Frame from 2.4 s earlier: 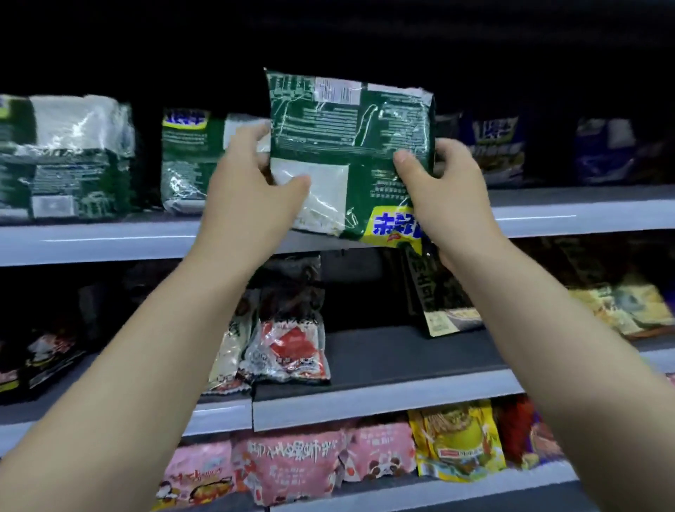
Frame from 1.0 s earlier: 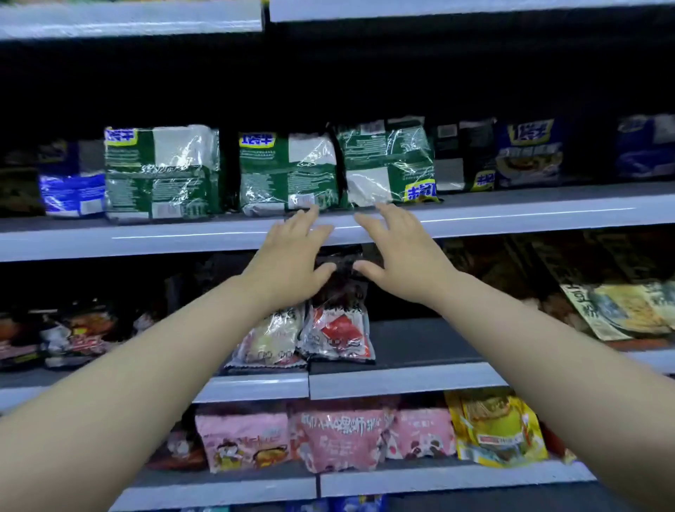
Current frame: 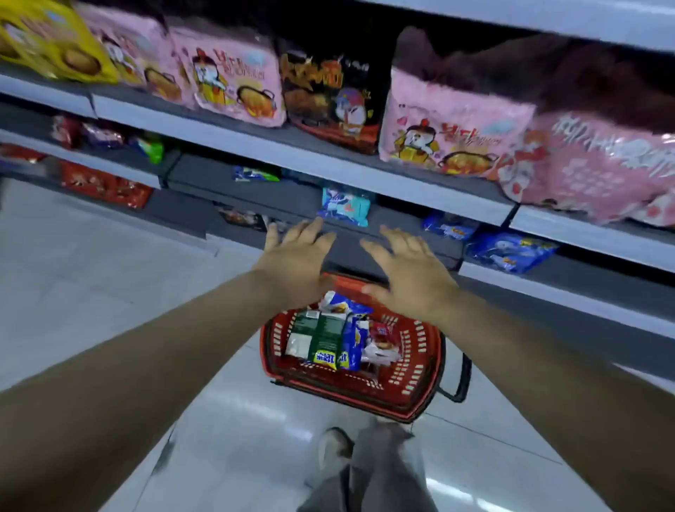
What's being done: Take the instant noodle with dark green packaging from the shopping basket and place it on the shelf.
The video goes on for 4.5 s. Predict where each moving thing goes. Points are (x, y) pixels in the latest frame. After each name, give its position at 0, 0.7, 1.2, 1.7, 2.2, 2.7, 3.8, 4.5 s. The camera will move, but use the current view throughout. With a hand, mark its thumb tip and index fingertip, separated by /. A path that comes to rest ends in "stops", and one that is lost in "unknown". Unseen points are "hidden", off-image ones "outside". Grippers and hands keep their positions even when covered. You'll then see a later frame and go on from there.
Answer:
dark green instant noodle packet: (316, 338) (320, 336) (325, 337) (364, 306) hidden hidden hidden hidden
left hand: (337, 271)/(333, 224) (300, 349)/(293, 332) (300, 338)/(296, 340) (319, 290)/(321, 302) outside unknown
right hand: (360, 284)/(361, 232) (330, 347)/(342, 327) (332, 330)/(344, 329) (390, 297)/(392, 296) unknown

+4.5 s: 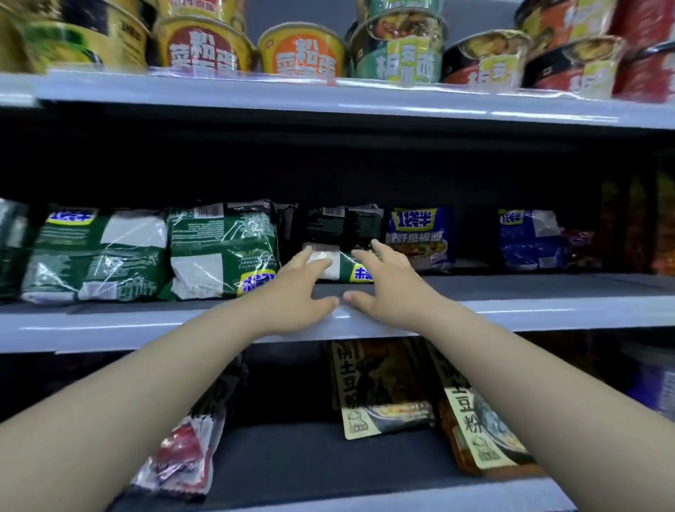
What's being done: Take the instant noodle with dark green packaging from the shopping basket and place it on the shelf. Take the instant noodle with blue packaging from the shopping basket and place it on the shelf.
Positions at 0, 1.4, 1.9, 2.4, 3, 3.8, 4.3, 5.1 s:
blue instant noodle packet: outside outside outside outside outside outside (407, 431) (448, 229)
left hand: (340, 297)/(332, 253) outside outside outside outside outside (330, 450)/(325, 420) (424, 232)/(407, 214)
right hand: (342, 292)/(352, 247) outside outside outside outside outside (470, 410)/(466, 399) (480, 222)/(481, 221)

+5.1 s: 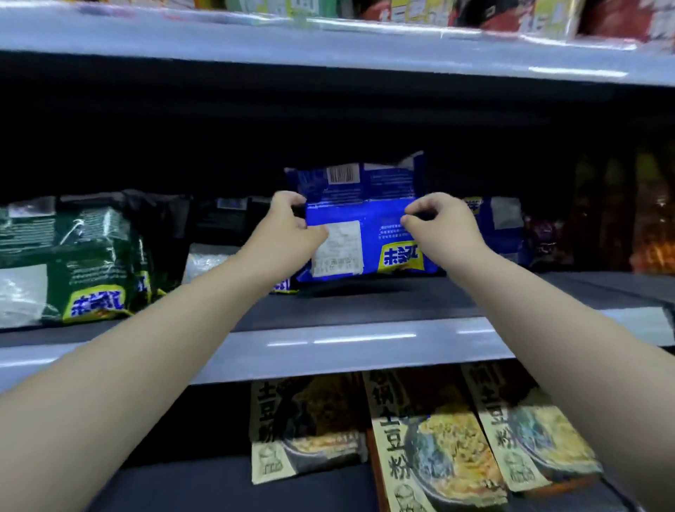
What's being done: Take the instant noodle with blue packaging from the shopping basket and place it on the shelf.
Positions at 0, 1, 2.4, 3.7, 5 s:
blue instant noodle packet: (361, 220) (359, 235) stops
left hand: (325, 225)/(309, 202) (340, 277)/(330, 239) outside outside unknown
right hand: (403, 211)/(405, 209) (355, 278)/(366, 226) outside outside unknown

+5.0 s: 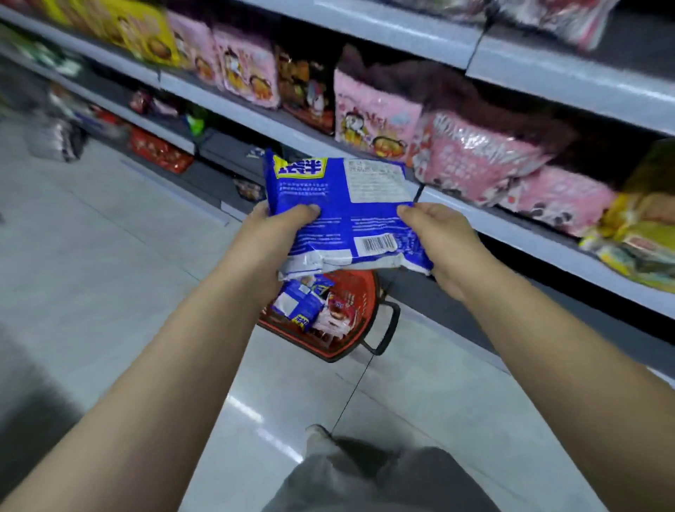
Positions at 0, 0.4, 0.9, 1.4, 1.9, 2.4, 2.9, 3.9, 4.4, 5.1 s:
blue instant noodle packet: (298, 303) (298, 303) (298, 303) (298, 303) (298, 303) (298, 303) (298, 303) (298, 303) (298, 303) (309, 316)
left hand: (319, 211)/(310, 206) outside unknown
right hand: (394, 208)/(386, 220) outside unknown

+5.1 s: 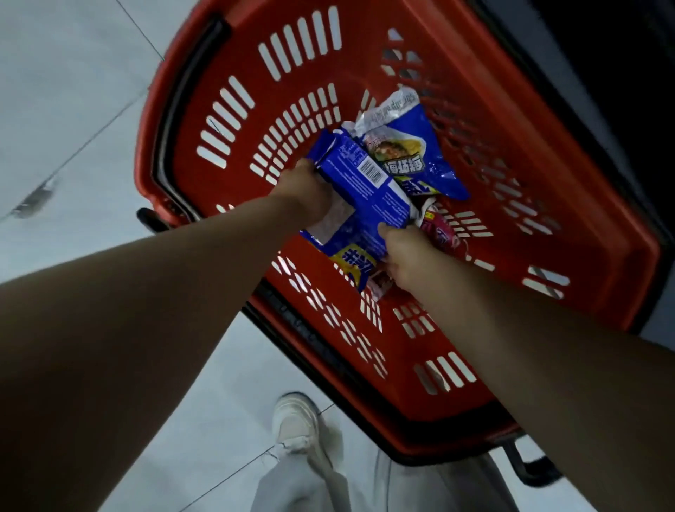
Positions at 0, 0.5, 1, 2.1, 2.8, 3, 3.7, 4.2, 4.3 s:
blue instant noodle packet: (353, 209) (398, 354) hidden hidden hidden hidden hidden hidden hidden

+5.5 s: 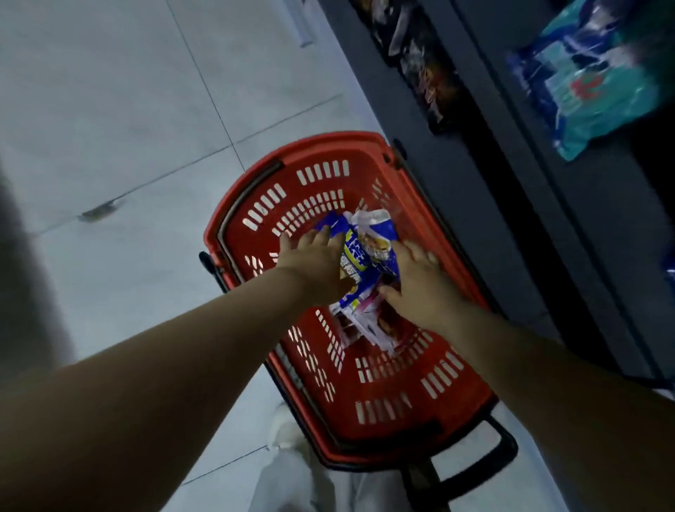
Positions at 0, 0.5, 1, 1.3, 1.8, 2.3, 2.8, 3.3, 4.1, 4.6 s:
blue instant noodle packet: (374, 238) (345, 249) (335, 266) (333, 286) hidden hidden hidden hidden hidden hidden
left hand: (356, 277)/(343, 223) (364, 244)/(344, 248) (332, 267)/(329, 264) (311, 289)/(310, 283) unknown
right hand: (380, 285)/(393, 234) (367, 268)/(363, 239) (365, 268)/(372, 251) (383, 279)/(378, 284) unknown

